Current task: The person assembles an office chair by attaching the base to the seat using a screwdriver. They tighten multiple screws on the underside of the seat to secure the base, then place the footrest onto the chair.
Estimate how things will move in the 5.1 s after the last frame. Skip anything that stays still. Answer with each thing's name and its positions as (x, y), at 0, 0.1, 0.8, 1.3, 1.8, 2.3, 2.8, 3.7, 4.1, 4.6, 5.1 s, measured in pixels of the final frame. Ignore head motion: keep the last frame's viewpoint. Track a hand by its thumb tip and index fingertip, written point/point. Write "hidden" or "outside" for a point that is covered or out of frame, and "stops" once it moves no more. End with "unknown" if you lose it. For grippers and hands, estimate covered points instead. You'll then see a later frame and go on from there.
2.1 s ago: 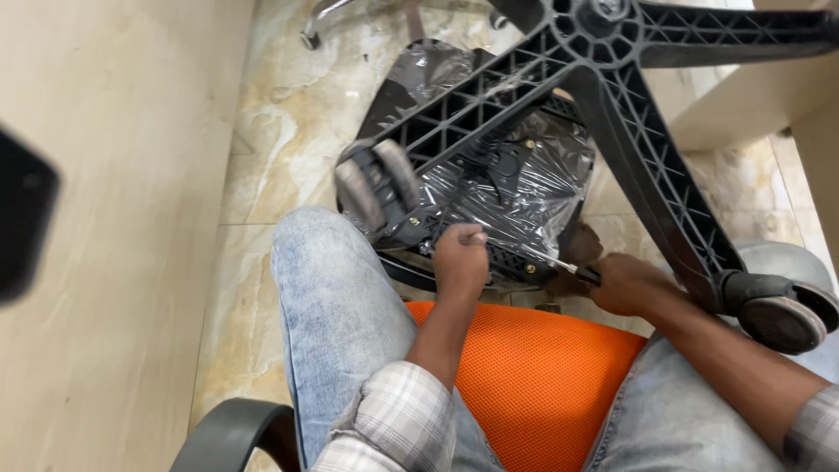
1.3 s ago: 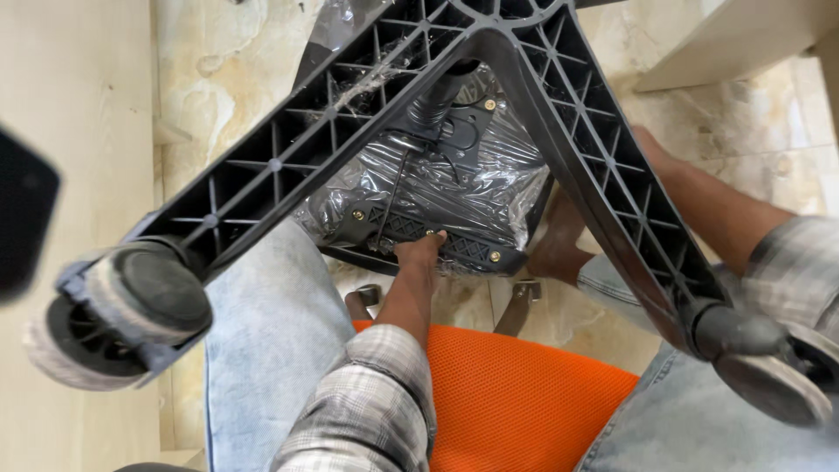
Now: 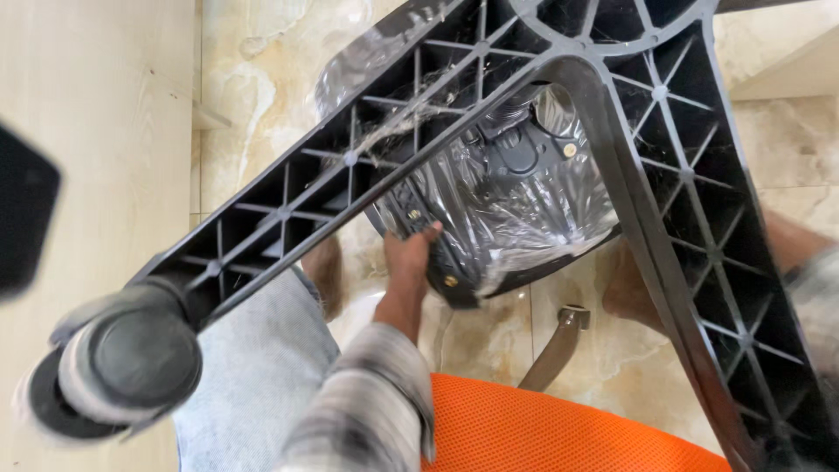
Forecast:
black office chair seat with five-leg wheeled base: (498, 128) (507, 136) (500, 208) (504, 213) (485, 343) (506, 364) (500, 396) (507, 298) (519, 299) (483, 324) (484, 290)
black-handled screwdriver: hidden hidden hidden (663, 321) (721, 371) hidden hidden (710, 457) (699, 445) (658, 453) (620, 438)
left hand: (439, 226)/(409, 217) (427, 218)/(397, 211) (439, 230)/(388, 225) (530, 317)/(548, 336) outside (259, 456)/(220, 322) (316, 470)/(139, 322) outside outside (501, 21)/outside (502, 413)/(488, 379)
right hand: (640, 145)/(638, 156) (638, 178)/(636, 188) (591, 319)/(592, 332) (657, 288)/(650, 307) (709, 331)/(701, 368) (718, 390)/(714, 416) (738, 387)/(702, 412) (699, 427)/(691, 439) (686, 433)/(668, 430) (640, 447)/(633, 453) (583, 462)/outside

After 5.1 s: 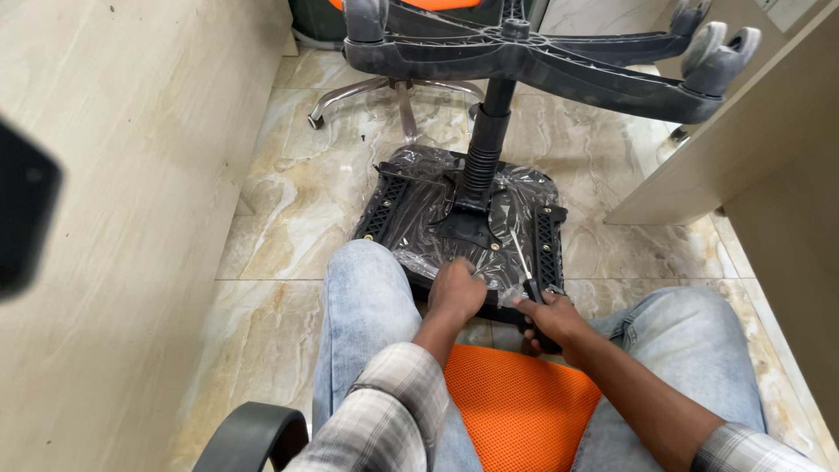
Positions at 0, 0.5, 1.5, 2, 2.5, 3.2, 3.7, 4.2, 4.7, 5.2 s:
black office chair seat with five-leg wheeled base: (469, 210) (463, 213) (459, 227) stops
black-handled screwdriver: (531, 283) (519, 286) (520, 237) (516, 232) (513, 232) (514, 226) (519, 218) (520, 208) (520, 211) (513, 210)
left hand: (476, 281)/(469, 276) (474, 299)/(471, 299) (464, 256)/(465, 246) (471, 279)/(476, 274) (472, 277)/(476, 273) (524, 241)/(524, 234) (528, 240)/(531, 223) (528, 230)/(524, 214) (524, 231)/(523, 221) (520, 234)/(522, 222)
right hand: (516, 303)/(528, 314) (519, 298)/(524, 293) (519, 235)/(535, 213) (516, 229)/(529, 204) (509, 228)/(521, 204) (509, 220)/(513, 198) (521, 217)/(522, 201) (523, 212)/(526, 196) (517, 209)/(519, 196) (514, 207)/(514, 193)

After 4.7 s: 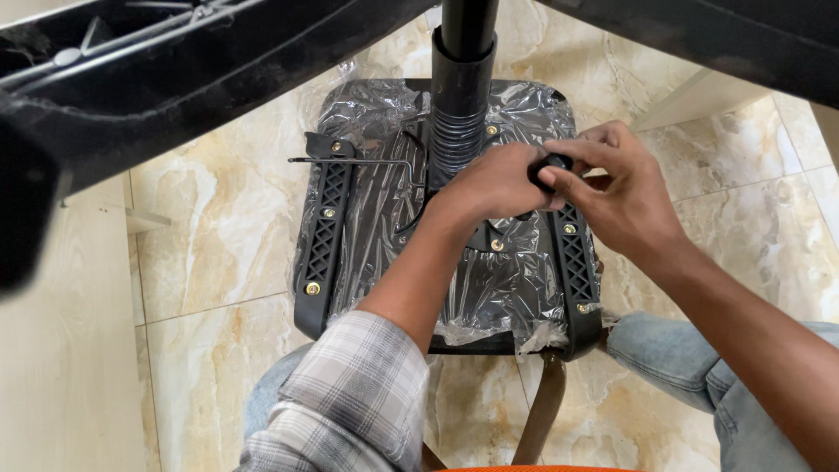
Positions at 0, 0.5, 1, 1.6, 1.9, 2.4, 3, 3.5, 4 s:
right hand: (546, 182)/(543, 154) (541, 180)/(535, 152) (545, 181)/(543, 154) (539, 191)/(541, 165) (533, 198)/(542, 168) (540, 197)/(550, 170) (547, 191)/(554, 164) (544, 189)/(546, 162) (546, 194)/(552, 158)

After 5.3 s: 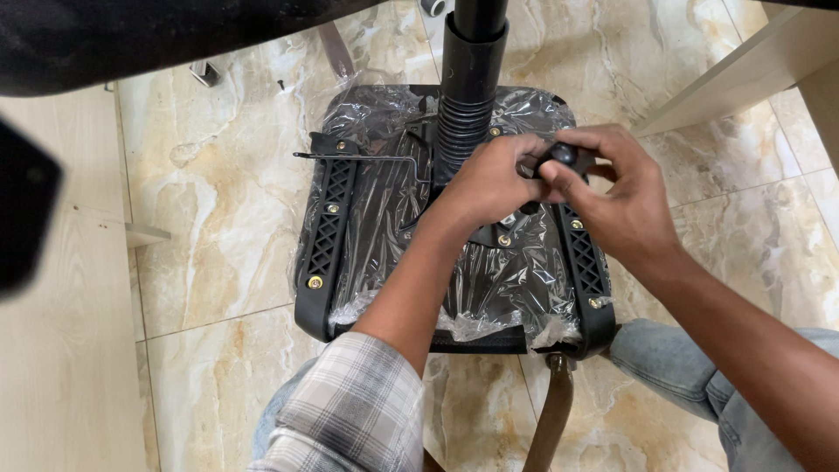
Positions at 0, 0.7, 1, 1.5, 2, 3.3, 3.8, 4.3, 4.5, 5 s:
left hand: (561, 195)/(553, 169) (561, 192)/(561, 156) (557, 193)/(541, 164) (562, 201)/(540, 166) (559, 193)/(535, 159) (561, 192)/(547, 160) (564, 195)/(556, 166) (565, 189)/(569, 167) (558, 204)/(538, 170) (559, 205)/(536, 170)

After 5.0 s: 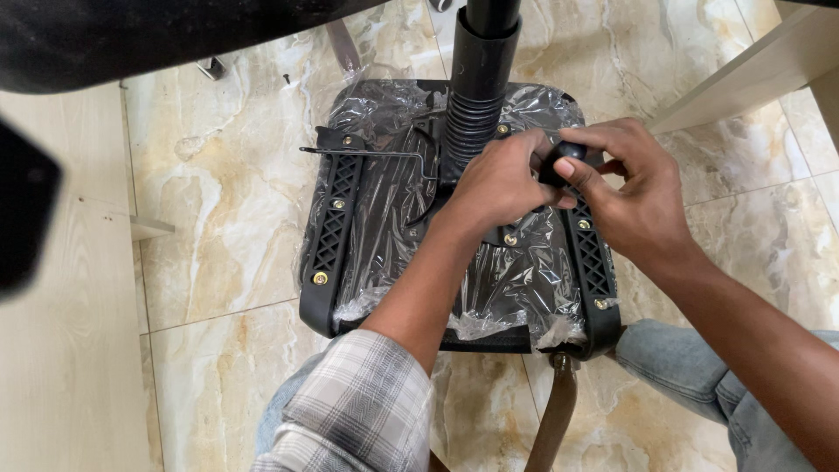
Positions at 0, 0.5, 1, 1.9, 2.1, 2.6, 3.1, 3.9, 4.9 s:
left hand: (564, 203)/(541, 168) (573, 191)/(565, 153) (569, 188)/(567, 160) (563, 190)/(561, 164) (559, 193)/(551, 169) (568, 194)/(565, 163) (572, 196)/(568, 170) (573, 191)/(570, 160) (579, 184)/(576, 150)

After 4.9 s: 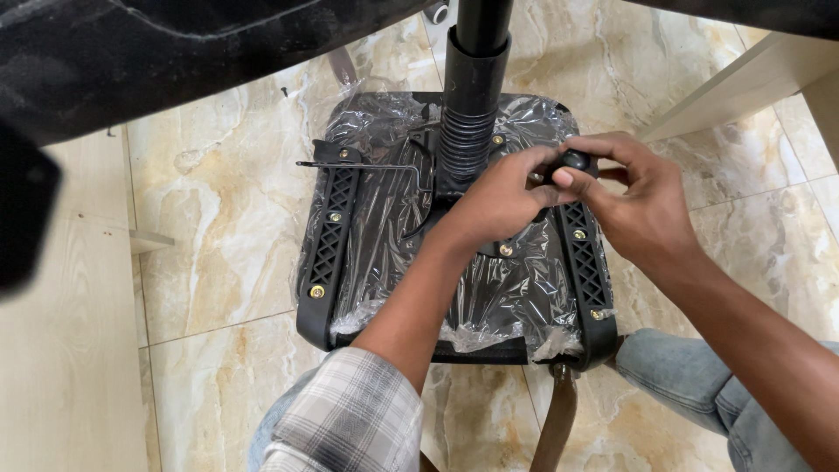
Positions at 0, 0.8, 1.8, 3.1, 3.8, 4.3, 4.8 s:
left hand: (576, 196)/(573, 163) (573, 195)/(571, 158) (558, 209)/(544, 177) (572, 201)/(571, 178) (574, 191)/(582, 164) (575, 195)/(562, 168) (565, 203)/(552, 172)

